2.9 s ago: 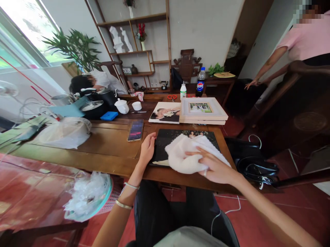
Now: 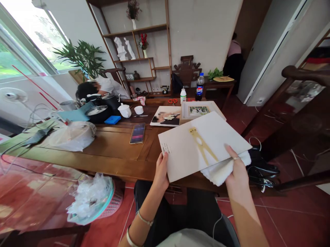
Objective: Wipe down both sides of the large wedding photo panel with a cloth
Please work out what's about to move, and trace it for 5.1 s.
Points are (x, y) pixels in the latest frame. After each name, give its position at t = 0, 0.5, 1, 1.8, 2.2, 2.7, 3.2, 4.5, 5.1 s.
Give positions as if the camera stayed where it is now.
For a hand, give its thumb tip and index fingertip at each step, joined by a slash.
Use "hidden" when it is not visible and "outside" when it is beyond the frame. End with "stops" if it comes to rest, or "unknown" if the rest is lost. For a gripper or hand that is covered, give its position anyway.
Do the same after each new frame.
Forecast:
white fluffy cloth: (223, 169) (225, 139) (210, 149) (210, 149) (209, 149) (210, 149) (219, 135) (205, 140) (203, 138)
large wedding photo panel with white back: (201, 145) (191, 148) (183, 150) stops
right hand: (229, 145)/(231, 140) (223, 160)/(226, 167) (210, 163)/(203, 164) (207, 162)/(200, 161) (208, 162)/(200, 161) (207, 162)/(199, 160) (221, 151)/(215, 150) (202, 151)/(195, 147) (201, 147)/(196, 144)

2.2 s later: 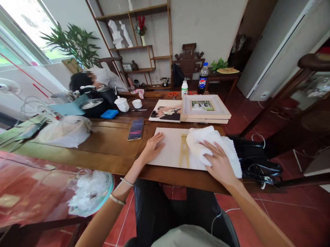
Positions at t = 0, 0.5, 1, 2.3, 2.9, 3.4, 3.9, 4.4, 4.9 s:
white fluffy cloth: (212, 148) (213, 148) (225, 133) (208, 138) (206, 135) (214, 170) (205, 136) (199, 152) (194, 153)
right hand: (210, 162)/(202, 160) (210, 162)/(201, 159) (225, 150)/(219, 150) (204, 149)/(197, 145) (204, 145)/(198, 142) (219, 198)/(205, 192) (195, 143)/(192, 139) (202, 173)/(191, 168) (189, 177)/(184, 172)

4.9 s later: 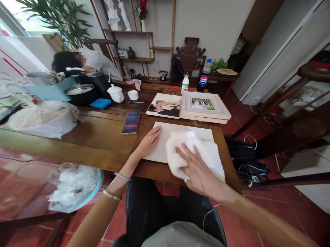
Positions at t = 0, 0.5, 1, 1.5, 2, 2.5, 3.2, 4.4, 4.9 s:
white fluffy cloth: (193, 152) (187, 138) (183, 143) (170, 128) (208, 144) (203, 134) (208, 141) (208, 156) (201, 138)
right hand: (187, 176)/(181, 170) (174, 149)/(170, 142) (178, 154)/(175, 149) (158, 124)/(160, 124) (205, 159)/(198, 155) (199, 144)/(195, 140) (208, 154)/(199, 151) (198, 174)/(197, 173) (185, 135)/(184, 132)

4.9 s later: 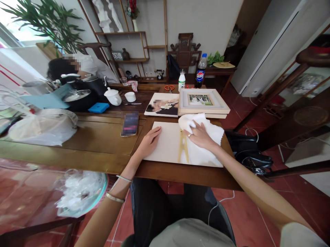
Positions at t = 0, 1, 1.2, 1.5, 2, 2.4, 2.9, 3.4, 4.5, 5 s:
white fluffy cloth: (201, 134) (185, 135) (179, 157) (183, 138) (181, 151) (178, 128) (190, 130) (210, 158) (207, 136) (211, 158)
right hand: (185, 133)/(184, 130) (170, 151)/(169, 145) (167, 187)/(167, 178) (174, 152)/(170, 144) (170, 178)/(169, 169) (167, 125)/(170, 128) (180, 125)/(181, 127) (216, 180)/(206, 180) (199, 142)/(199, 142) (207, 178)/(199, 171)

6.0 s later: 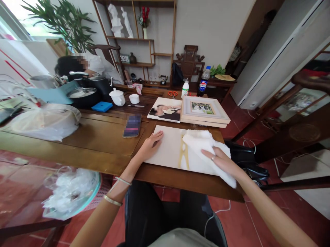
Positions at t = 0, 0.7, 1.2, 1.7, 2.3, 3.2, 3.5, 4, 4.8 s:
white fluffy cloth: (207, 150) (192, 156) (179, 150) (185, 144) (173, 132) (203, 153) (209, 139) (206, 162) (203, 159)
right hand: (201, 150)/(198, 145) (193, 176)/(185, 169) (166, 168)/(165, 159) (179, 150)/(179, 148) (165, 133)/(168, 134) (205, 169)/(202, 169) (197, 145)/(195, 140) (206, 185)/(208, 191) (204, 182)/(205, 187)

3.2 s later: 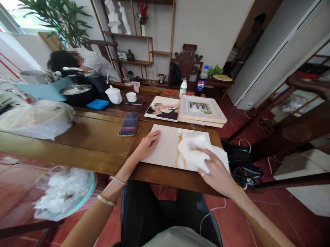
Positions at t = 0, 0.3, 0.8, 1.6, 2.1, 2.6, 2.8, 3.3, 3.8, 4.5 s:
white fluffy cloth: (200, 152) (206, 139) (203, 162) (200, 158) (204, 145) (207, 152) (205, 139) (200, 152) (195, 144) (190, 140)
right hand: (201, 169)/(199, 168) (194, 145)/(193, 140) (202, 184)/(204, 190) (201, 181)/(202, 186) (194, 157)/(194, 158) (203, 159)/(202, 157) (193, 144)/(194, 141) (197, 171)/(196, 171) (182, 156)/(184, 155) (177, 147)/(178, 143)

